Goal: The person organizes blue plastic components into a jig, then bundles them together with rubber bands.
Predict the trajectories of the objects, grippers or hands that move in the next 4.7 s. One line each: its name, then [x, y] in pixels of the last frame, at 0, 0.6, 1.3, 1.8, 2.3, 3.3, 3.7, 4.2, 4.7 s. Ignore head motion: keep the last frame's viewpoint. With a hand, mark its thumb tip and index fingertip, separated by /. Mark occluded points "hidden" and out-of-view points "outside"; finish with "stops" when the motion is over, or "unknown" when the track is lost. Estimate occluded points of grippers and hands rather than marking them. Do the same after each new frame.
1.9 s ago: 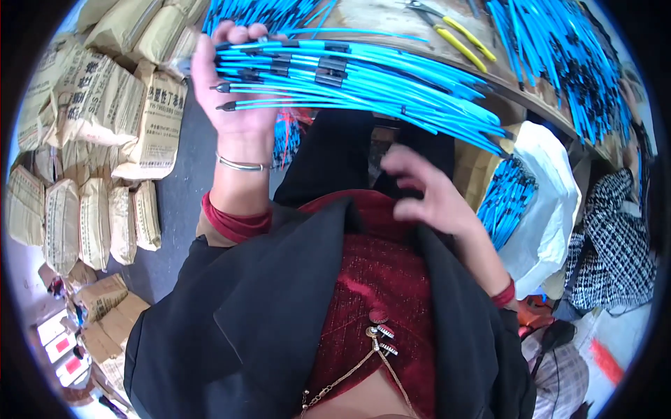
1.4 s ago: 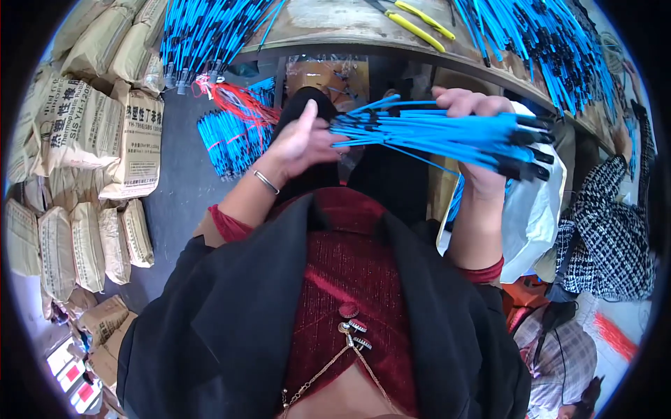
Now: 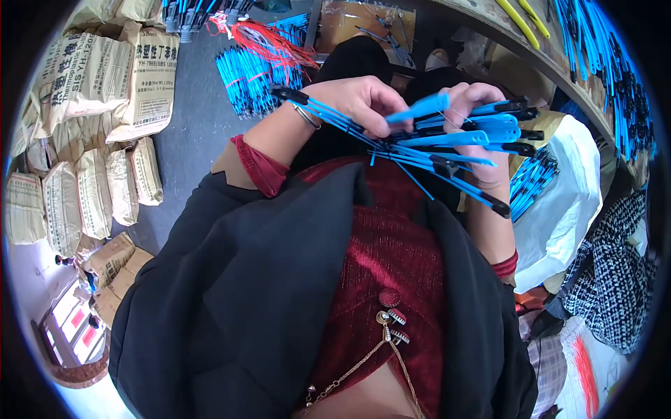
blue umbrella rib assembly: [435, 138] [435, 122] [440, 114] [433, 101] [410, 94] [406, 126] [405, 96] [442, 99] [436, 83]
left hand: [390, 124]/[402, 128] [399, 99]/[408, 97] [414, 102]/[420, 98] [400, 69]/[417, 69] [403, 104]/[403, 84] [393, 124]/[407, 108] [400, 98]/[403, 86] [433, 39]/outside unknown
right hand: [442, 125]/[464, 97] [493, 106]/[508, 77] [453, 86]/[474, 68] [441, 81]/[455, 66] [414, 134]/[436, 46] [396, 137]/[396, 119] [394, 114]/[406, 113] [429, 106]/[432, 83] [425, 95]/[424, 69]

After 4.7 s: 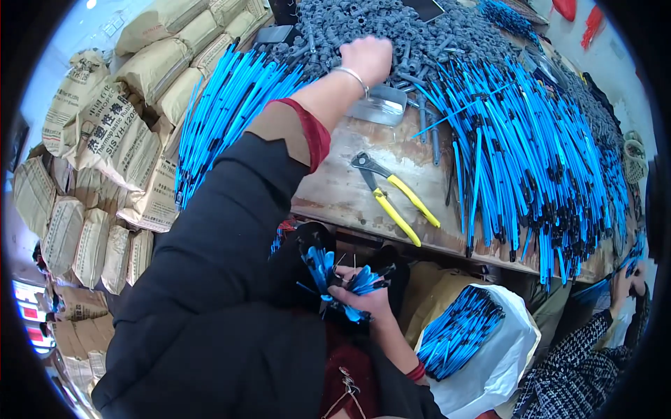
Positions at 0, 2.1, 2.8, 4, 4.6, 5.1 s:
blue umbrella rib assembly: [341, 281] [308, 295] [304, 295] [315, 313] [317, 314] [317, 322]
gray plastic hub: hidden [297, 289] [301, 284] [319, 294] [319, 299] [321, 312]
left hand: [379, 57]/[377, 52] [285, 293]/[304, 283] [285, 288]/[308, 276] [310, 304]/[316, 287] [310, 310]/[318, 293] [301, 315]/[319, 301]
right hand: [330, 290]/[333, 270] [301, 304]/[312, 290] [302, 296]/[313, 287] [322, 312]/[326, 306] [319, 313]/[331, 302] [317, 322]/[325, 300]

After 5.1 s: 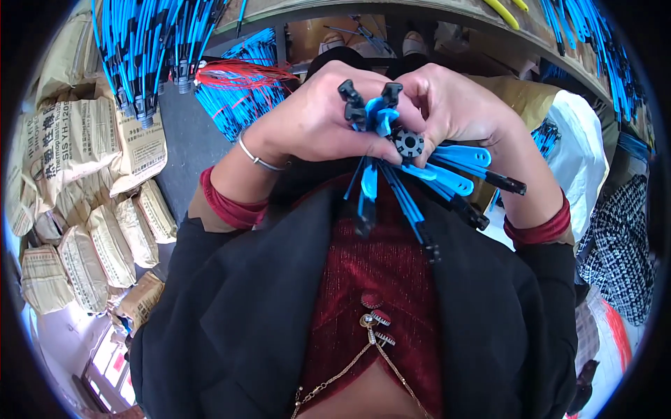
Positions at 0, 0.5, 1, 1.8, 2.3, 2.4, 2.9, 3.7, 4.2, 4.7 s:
yellow-handled pliers: [506, 7] [506, 7] [506, 7] [506, 7] [506, 7] [506, 7] [506, 7] [506, 7] [506, 7] outside
blue umbrella rib assembly: [409, 162] [404, 143] [386, 130] [377, 119] [378, 113] [386, 112] [395, 114] [419, 125] [409, 108] [385, 115]
gray plastic hub: [409, 144] [411, 120] [385, 119] [374, 111] [371, 101] [378, 100] [384, 110] [408, 120] [393, 114] [372, 122]
left hand: [384, 159]/[406, 125] [389, 124]/[418, 65] [387, 146]/[376, 107] [389, 139]/[371, 99] [393, 122]/[381, 93] [405, 124]/[389, 87] [399, 126]/[388, 84] [415, 136]/[416, 94] [402, 129]/[402, 102] [401, 140]/[397, 121]
right hand: [406, 162]/[403, 125] [400, 161]/[375, 105] [370, 148]/[385, 91] [385, 139]/[379, 110] [393, 132]/[388, 119] [397, 131]/[392, 116] [411, 104]/[407, 98] [436, 129]/[429, 116] [448, 91]/[449, 93] outside

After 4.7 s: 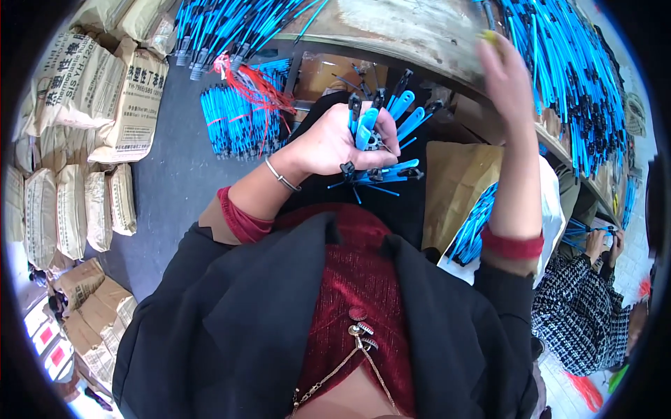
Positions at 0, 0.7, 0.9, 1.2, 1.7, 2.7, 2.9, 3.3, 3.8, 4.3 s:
yellow-handled pliers: [489, 34] [425, 154] [420, 163] [414, 215] [410, 207] [426, 193] [427, 192] [413, 211] [416, 183] [426, 194]
blue umbrella rib assembly: [383, 138] [384, 140] [378, 135] [388, 167] [384, 158] [392, 156] [391, 155] [393, 173] [384, 141] [386, 150]
gray plastic hub: [372, 141] [377, 138] [375, 130] [383, 166] [380, 154] [387, 155] [386, 153] [391, 171] [381, 141] [381, 146]
left hand: [391, 159]/[391, 145] [392, 164]/[395, 133] [388, 156]/[391, 126] [377, 194]/[397, 166] [382, 179]/[395, 157] [396, 182]/[397, 156] [388, 183]/[393, 157] [385, 200]/[401, 172] [397, 170]/[395, 141] [393, 178]/[391, 148]
right hand: [476, 49]/[483, 33] [433, 171]/[432, 152] [430, 183]/[430, 156] [424, 257]/[402, 217] [415, 252]/[396, 224] [436, 212]/[434, 176] [432, 212]/[430, 192] [420, 262]/[392, 226] [416, 201]/[421, 171] [428, 226]/[431, 229]

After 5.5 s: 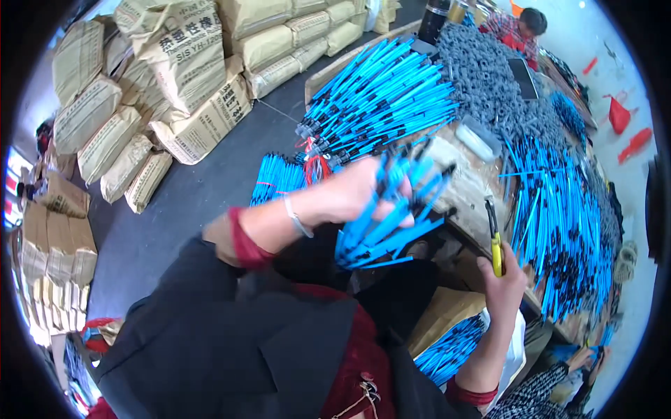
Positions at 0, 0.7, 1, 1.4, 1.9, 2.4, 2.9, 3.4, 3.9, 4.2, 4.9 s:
yellow-handled pliers: [494, 236] [473, 177] [479, 187] [483, 194] stops
blue umbrella rib assembly: [388, 209] [369, 88] hidden hidden hidden hidden hidden hidden hidden hidden hidden
red plastic tie strip: hidden hidden hidden hidden hidden hidden [341, 184] [336, 181] [298, 198] [197, 226] [388, 76]
left hand: [400, 219]/[400, 200] [412, 33]/[388, 27] outside [268, 143]/[271, 141] [299, 210]/[302, 214] [306, 210]/[308, 213] [321, 192]/[322, 192] [325, 194]/[326, 193] [239, 153]/[242, 160] [91, 174]/[98, 168] [346, 40]/[345, 43]
right hand: [483, 260]/[496, 250] [477, 194]/[492, 187] [489, 196]/[502, 189] [378, 226]/[377, 222] [343, 166]/[347, 164] [341, 162]/[344, 162] [343, 170]/[343, 173] [338, 166]/[349, 164] [363, 233]/[362, 228] [362, 216]/[358, 207] [451, 128]/[443, 127]

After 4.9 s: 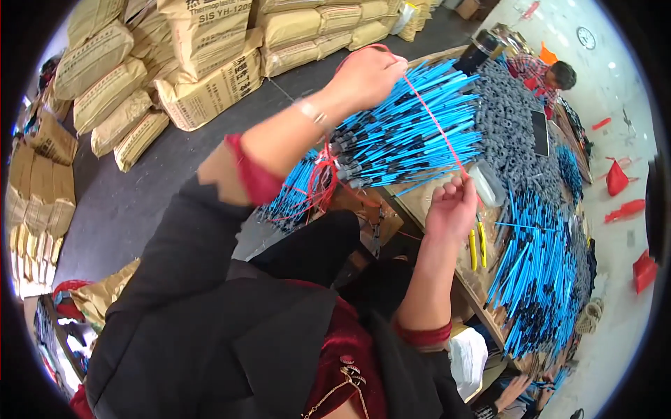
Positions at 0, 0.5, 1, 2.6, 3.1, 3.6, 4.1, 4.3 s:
red plastic tie strip: [432, 117] [436, 137] [437, 137] [438, 140] [449, 138] [465, 127] [457, 150] [464, 155]
large bundle of blue rib assemblies: [409, 131] [411, 142] [418, 150] [420, 157] [427, 161] [456, 132] [480, 119] [489, 126]
left hand: [405, 69]/[399, 68] [404, 109]/[397, 110] [400, 107]/[393, 120] [390, 107]/[390, 113] [412, 119]/[419, 122] [427, 80]/[429, 86] [447, 84]/[447, 88] [452, 85]/[457, 89]
right hand: [471, 181]/[465, 178] [453, 173]/[443, 176] [464, 184]/[457, 187] [468, 193]/[460, 190] [453, 170]/[439, 163] [503, 150]/[492, 145] [513, 157]/[506, 143] [515, 153]/[510, 142]

